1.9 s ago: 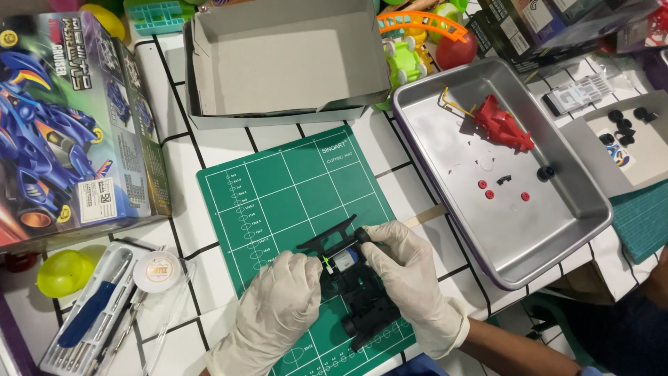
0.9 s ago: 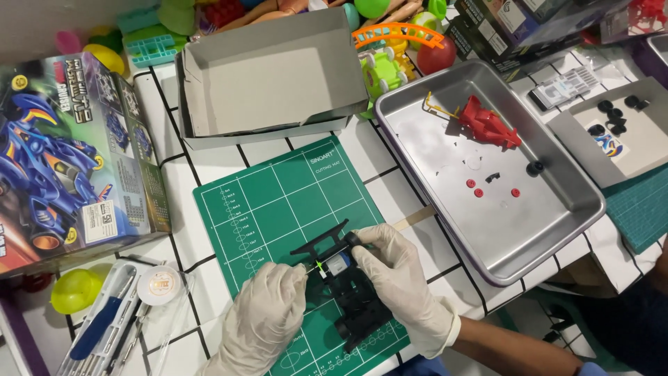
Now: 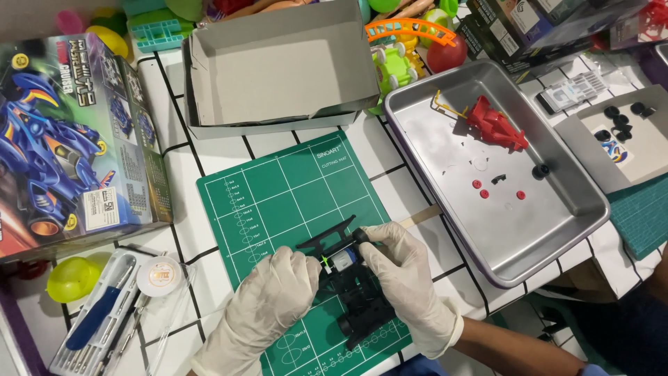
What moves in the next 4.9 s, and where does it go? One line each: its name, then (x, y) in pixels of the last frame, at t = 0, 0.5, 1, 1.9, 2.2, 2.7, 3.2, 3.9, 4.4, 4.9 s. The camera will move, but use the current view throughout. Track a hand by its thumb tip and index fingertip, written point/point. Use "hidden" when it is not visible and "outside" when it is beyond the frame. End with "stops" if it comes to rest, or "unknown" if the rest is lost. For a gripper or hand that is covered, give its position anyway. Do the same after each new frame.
black toy car chassis: (351, 282) (352, 283) (353, 281) (346, 286) (345, 286) (344, 289) (341, 288) (339, 289) (293, 222) (312, 226)
small black wheel: (361, 235) (358, 237) (359, 235) (352, 241) (352, 241) (349, 244) (348, 246) (381, 247) (393, 251) (389, 241)
left hand: (297, 264)/(298, 279) (302, 264)/(299, 282) (291, 279)/(296, 286) (275, 283)/(290, 286) (301, 267)/(290, 281) (289, 267)/(282, 293) (302, 268)/(281, 292) (268, 270)/(333, 237) (312, 287)/(260, 268) (269, 261)/(317, 228)
right hand: (364, 246)/(362, 239) (362, 247)/(362, 239) (363, 245)/(358, 237) (357, 254)/(357, 245) (357, 253)/(352, 231) (358, 254)/(350, 241) (354, 250)/(345, 247) (389, 252)/(383, 245) (401, 257)/(398, 254) (395, 247)/(390, 239)

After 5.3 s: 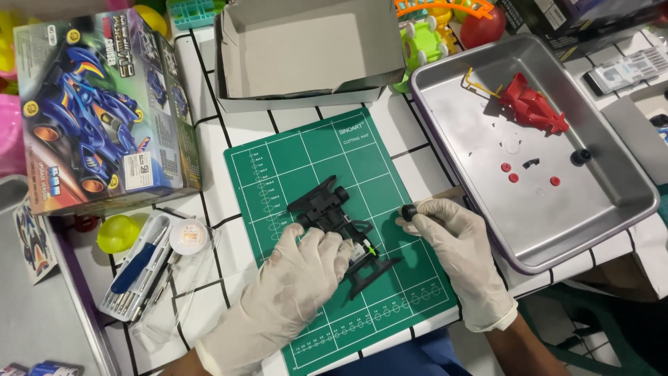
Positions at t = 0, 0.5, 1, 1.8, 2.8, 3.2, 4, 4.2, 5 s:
black toy car chassis: (339, 230) (345, 228) (344, 219) (351, 228) (344, 225) (343, 201) (337, 215) stops
small black wheel: (408, 212) (414, 212) (401, 192) (402, 195) (376, 207) (395, 196) (395, 215) (397, 204) (392, 204)
left hand: (344, 254)/(342, 242) (342, 265)/(377, 192) (363, 264)/(350, 205) (369, 244)/(364, 201) (378, 257)/(363, 201) (396, 305)/(347, 305) (360, 251)/(363, 250) stops
right hand: (414, 217)/(413, 212) (420, 217)/(418, 213) (398, 198)/(398, 191) (401, 201)/(399, 194) (375, 224)/(372, 209) (395, 207)/(394, 195) (398, 228)/(397, 213) (405, 215)/(397, 204) (398, 214)/(392, 203)

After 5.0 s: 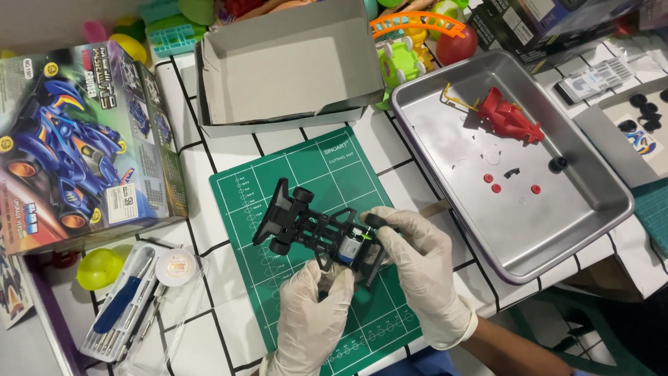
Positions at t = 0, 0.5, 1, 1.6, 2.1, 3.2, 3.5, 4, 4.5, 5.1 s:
small black wheel: (375, 221) (373, 223) (371, 224) (367, 227) (367, 229) (368, 235) (369, 238) (372, 243) (354, 250) (355, 255)
left hand: (349, 271)/(348, 264) (347, 273)/(346, 270) (347, 274)/(349, 280) (344, 271)/(351, 282) (346, 273)/(353, 296) (341, 273)/(348, 294) (345, 274)/(349, 292) (341, 286)/(350, 272) (328, 248)/(339, 264) (254, 271)/(252, 287)
right hand: (382, 231)/(375, 220) (378, 234)/(372, 220) (377, 236)/(370, 225) (370, 239)/(370, 219) (372, 243)/(369, 223) (374, 247)/(371, 233) (375, 250)/(372, 235) (382, 254)/(370, 234) (522, 198)/(516, 185) (565, 164)/(553, 166)

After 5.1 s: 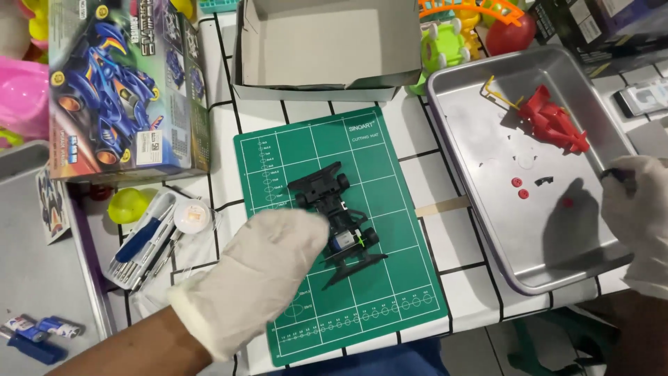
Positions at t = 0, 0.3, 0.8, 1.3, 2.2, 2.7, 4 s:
black toy car chassis: (336, 221) (341, 225) (354, 221) (354, 241) (370, 243) (369, 244) (365, 238)
small black wheel: (369, 237) (373, 234) (363, 219) (352, 200) hidden hidden hidden
small black wheel: (618, 175) (630, 246) (426, 268) (419, 243) (378, 193) (373, 197) (368, 196)
left hand: (270, 234)/(266, 249) (308, 243)/(372, 208) (385, 229)/(330, 193) (376, 218)/(369, 204) (348, 228)/(357, 215) (345, 232)/(359, 220) (340, 230)/(355, 219)
right hand: (613, 182)/(599, 183) (616, 246)/(634, 219) (420, 279)/(416, 248) (413, 256)/(415, 230) (376, 208)/(378, 187) (373, 211)/(373, 196) (335, 253)/(367, 188)

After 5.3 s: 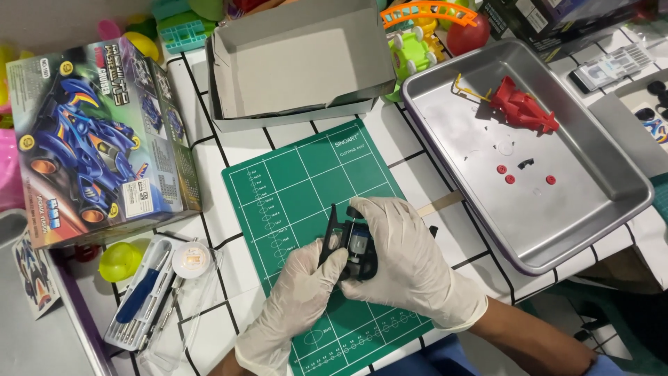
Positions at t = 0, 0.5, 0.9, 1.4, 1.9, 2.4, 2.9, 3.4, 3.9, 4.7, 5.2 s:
black toy car chassis: (365, 251) (366, 250) (366, 252) (362, 250) (367, 257) (366, 255) (365, 257) (362, 257) (361, 258) (348, 241) (347, 243)
small black wheel: (355, 212) (354, 213) (353, 215) (347, 213) (354, 220) (352, 218) (349, 223) hidden hidden (324, 212) (316, 217)
left hand: (345, 250)/(360, 250) (343, 251)/(356, 255) (343, 252)/(359, 254) (342, 250)/(358, 246) (352, 258)/(364, 268) (348, 255)/(339, 284) (347, 255)/(355, 269) (344, 256)/(347, 277) (343, 254)/(341, 280) (335, 261)/(308, 206) (319, 266)/(309, 228)
right hand: (346, 272)/(352, 204) (343, 274)/(353, 206) (345, 273)/(350, 209) (337, 268)/(343, 198) (338, 280)/(348, 204) (338, 272)/(349, 202) (338, 272)/(347, 208) (337, 269)/(342, 208) (337, 276)/(345, 200) (496, 244)/(508, 192) (566, 204)/(575, 165)

